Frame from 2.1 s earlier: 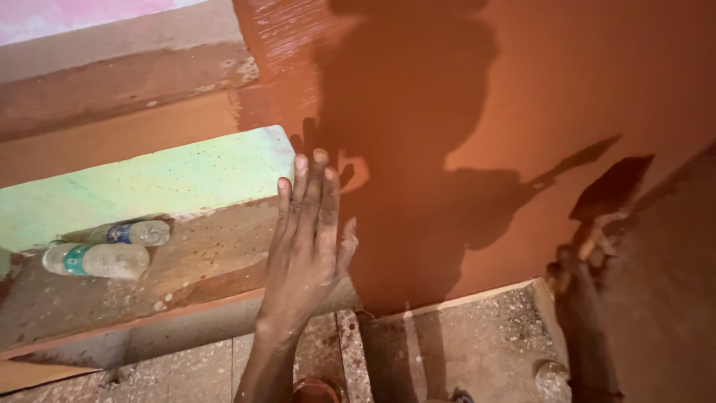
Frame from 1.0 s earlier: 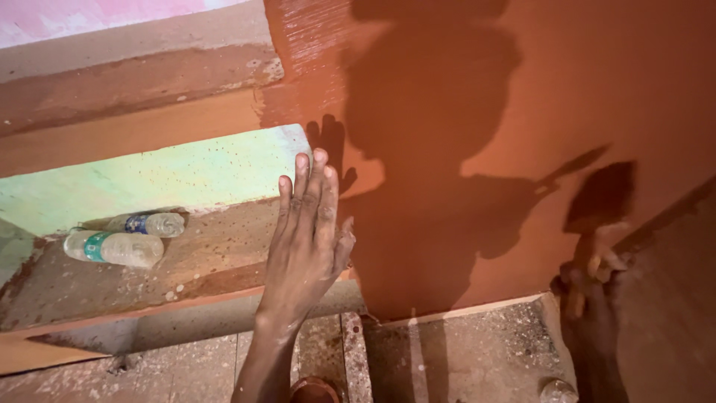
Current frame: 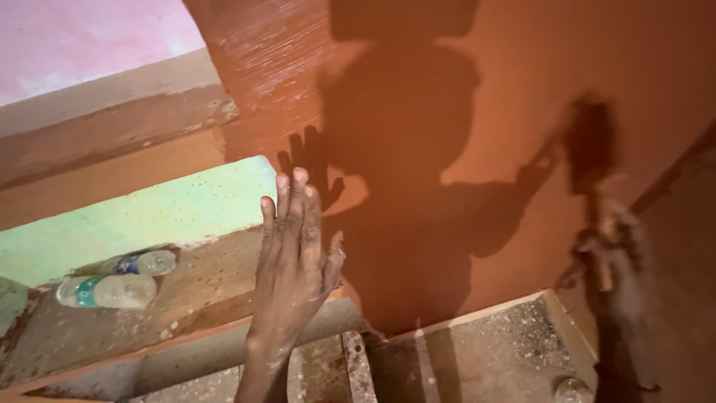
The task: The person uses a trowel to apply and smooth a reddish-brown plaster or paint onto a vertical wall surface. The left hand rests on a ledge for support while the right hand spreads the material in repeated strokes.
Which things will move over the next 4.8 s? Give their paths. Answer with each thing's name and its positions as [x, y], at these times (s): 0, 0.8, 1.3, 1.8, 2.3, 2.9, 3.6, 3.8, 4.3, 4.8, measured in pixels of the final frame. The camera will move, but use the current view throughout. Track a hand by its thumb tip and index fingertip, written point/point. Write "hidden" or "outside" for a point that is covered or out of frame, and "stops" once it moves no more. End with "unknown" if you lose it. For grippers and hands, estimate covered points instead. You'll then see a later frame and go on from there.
wide paintbrush with wooden handle: [596, 185] [512, 201] [566, 177] [410, 259] [554, 201] [387, 239] [421, 232] [381, 274] [505, 226] [382, 268]
left hand: [339, 239]/[308, 190] [430, 193]/[418, 138] [462, 183]/[449, 134] [417, 197]/[405, 153] [373, 224]/[355, 185] [349, 234]/[331, 186] [355, 207]/[354, 170] [360, 212]/[342, 173] [356, 218]/[335, 175] [366, 206]/[346, 167]
right hand: [594, 241]/[606, 214] [539, 234]/[535, 216] [549, 210]/[556, 197] [430, 271]/[419, 249] [538, 241]/[553, 224] [404, 257]/[397, 242] [432, 272]/[430, 250] [399, 293]/[394, 279] [500, 249]/[509, 237] [403, 292]/[399, 278]

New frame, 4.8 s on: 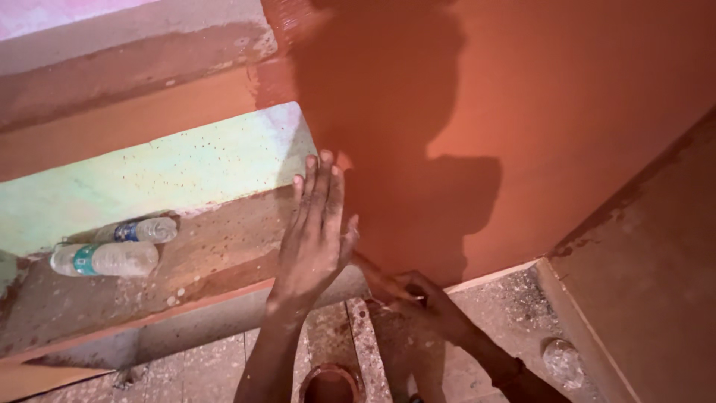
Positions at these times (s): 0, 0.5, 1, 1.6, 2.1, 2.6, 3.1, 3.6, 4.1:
wide paintbrush with wooden handle: [375, 275] [610, 195] [499, 182] [616, 146] [665, 132] [710, 134] outside [609, 149] outside
left hand: [359, 215]/[334, 169] [390, 207]/[368, 154] [477, 183]/[464, 112] [548, 139]/[558, 71] [608, 122]/[627, 49] [645, 119]/[671, 45] [661, 107]/[681, 32] [678, 104]/[709, 19] [668, 97]/[699, 15]
right hand: [397, 304]/[394, 287] [585, 225]/[601, 214] [529, 220]/[525, 198] [619, 190]/[625, 165] [677, 178]/[674, 165] [709, 176]/[703, 164] outside [659, 192]/[642, 170] outside

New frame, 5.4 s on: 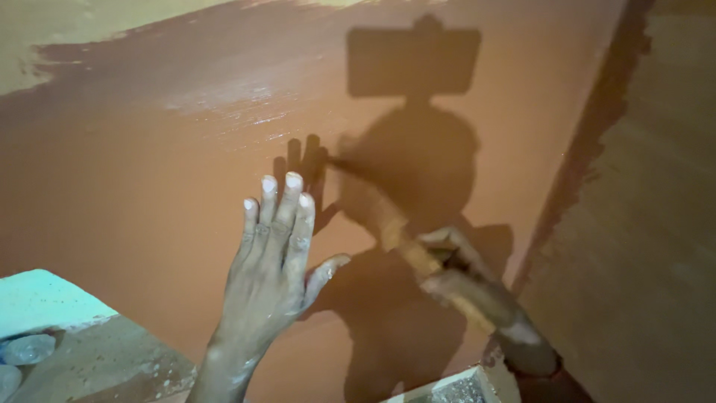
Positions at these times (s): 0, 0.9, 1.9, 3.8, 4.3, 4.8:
wide paintbrush with wooden handle: [397, 233] [300, 228] [202, 240] [317, 308] [476, 259] [294, 340]
left hand: [339, 263]/[300, 197] [269, 284]/[208, 211] [194, 317]/[120, 272] [190, 318]/[142, 260] [178, 324]/[130, 267] [185, 321]/[136, 264]
right hand: [432, 278]/[425, 241] [340, 283]/[332, 243] [233, 290]/[230, 244] [335, 346]/[342, 314] [477, 308]/[485, 286] [316, 380]/[318, 351]

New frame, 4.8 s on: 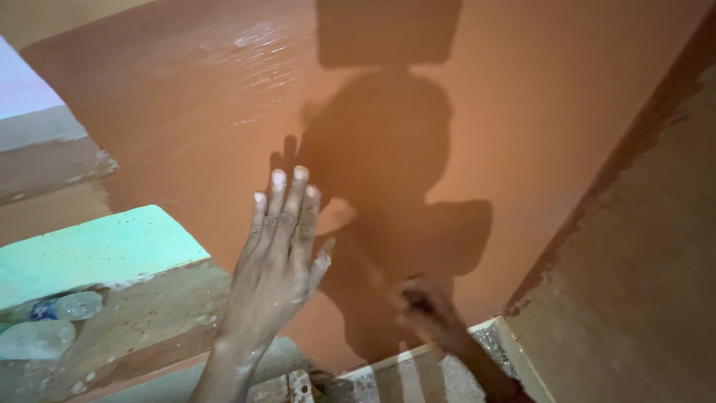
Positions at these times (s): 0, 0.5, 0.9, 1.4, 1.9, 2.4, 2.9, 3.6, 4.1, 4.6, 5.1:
wide paintbrush with wooden handle: [380, 280] [541, 218] [418, 261] [483, 211] [448, 200] [536, 166] [409, 192] [676, 82] [328, 183] [576, 80] [427, 125]
left hand: [331, 247]/[307, 187] [334, 248]/[311, 187] [337, 249]/[314, 189] [339, 254]/[312, 196] [339, 248]/[309, 192] [330, 245]/[303, 186] [327, 228]/[304, 175] [329, 190]/[299, 125] [308, 222]/[280, 180] [303, 246]/[269, 185] [263, 285]/[213, 235]
right hand: [407, 313]/[406, 288] [542, 263]/[548, 245] [427, 297]/[429, 272] [516, 257]/[510, 237] [476, 252]/[471, 226] [557, 208]/[545, 190] [451, 212]/[432, 196] [658, 112]/[662, 105] [381, 207]/[361, 184] [609, 118]/[602, 94] [446, 184]/[446, 154]

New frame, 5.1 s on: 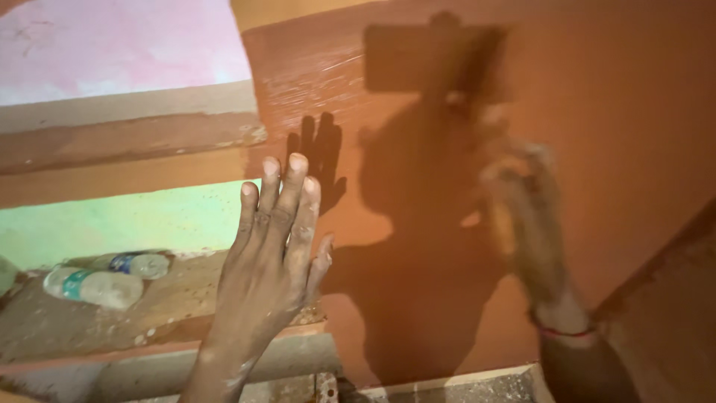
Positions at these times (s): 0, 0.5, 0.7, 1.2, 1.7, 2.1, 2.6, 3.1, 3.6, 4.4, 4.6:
wide paintbrush with wooden handle: [490, 129] [316, 141] [475, 137] [627, 218] [647, 206] outside [492, 197] [672, 169] [377, 189] [453, 214] [445, 220]
left hand: [327, 240]/[307, 179] [244, 279]/[201, 229] [246, 277]/[206, 224] [328, 249]/[310, 192] [388, 245]/[388, 181] [426, 245]/[426, 186] [382, 245]/[373, 182] [367, 224]/[328, 167] [335, 228]/[264, 187] [354, 226]/[309, 187] [367, 231]/[323, 187]
right hand: [500, 183]/[503, 157] [369, 196]/[356, 162] [511, 183]/[502, 161] [638, 285]/[651, 266] [699, 292]/[713, 261] outside [567, 240]/[561, 225] [691, 230]/[688, 216] [426, 245]/[431, 233] [493, 292]/[488, 269] [506, 299]/[495, 279]

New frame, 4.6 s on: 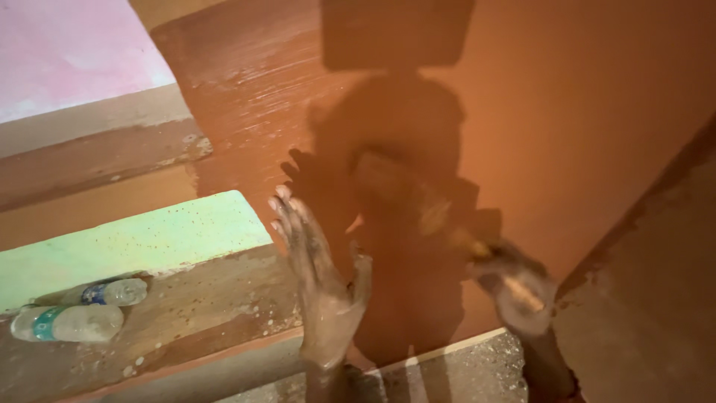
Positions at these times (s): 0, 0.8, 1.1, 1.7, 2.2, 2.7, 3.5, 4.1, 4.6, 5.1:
wide paintbrush with wooden handle: [432, 213] [426, 247] [575, 192] [432, 251] [636, 205] [441, 262] [504, 229] outside [564, 178] outside
left hand: [351, 241]/[294, 207] [377, 231]/[332, 203] [380, 230]/[338, 204] [393, 232]/[346, 196] [404, 229]/[362, 195] [421, 228]/[378, 185] [466, 214]/[434, 176] [507, 208]/[475, 166] [530, 202]/[509, 158] [533, 172]/[530, 119]
right hand: [504, 289]/[491, 270] [480, 283]/[471, 283] [592, 253]/[582, 247] [481, 305]/[477, 297] [615, 258]/[611, 252] [494, 311]/[489, 300] [554, 278]/[557, 260] outside [655, 230]/[667, 210] outside

